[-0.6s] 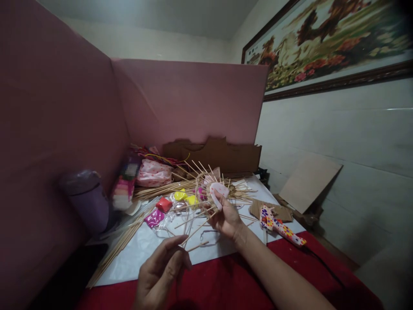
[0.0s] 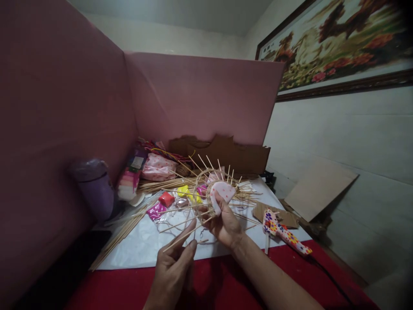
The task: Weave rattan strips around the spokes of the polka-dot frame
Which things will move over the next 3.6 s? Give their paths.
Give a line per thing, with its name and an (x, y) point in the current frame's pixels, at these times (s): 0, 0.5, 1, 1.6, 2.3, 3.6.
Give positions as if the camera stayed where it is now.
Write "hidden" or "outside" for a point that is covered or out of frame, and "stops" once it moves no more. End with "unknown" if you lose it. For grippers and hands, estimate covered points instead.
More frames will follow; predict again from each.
polka-dot semicircular frame with wooden spokes: (220, 192) (220, 194) (222, 194) (220, 194) (229, 194) (227, 193)
thin rattan strip: (188, 218) (188, 222) (188, 226) (187, 226) (187, 224) (182, 222)

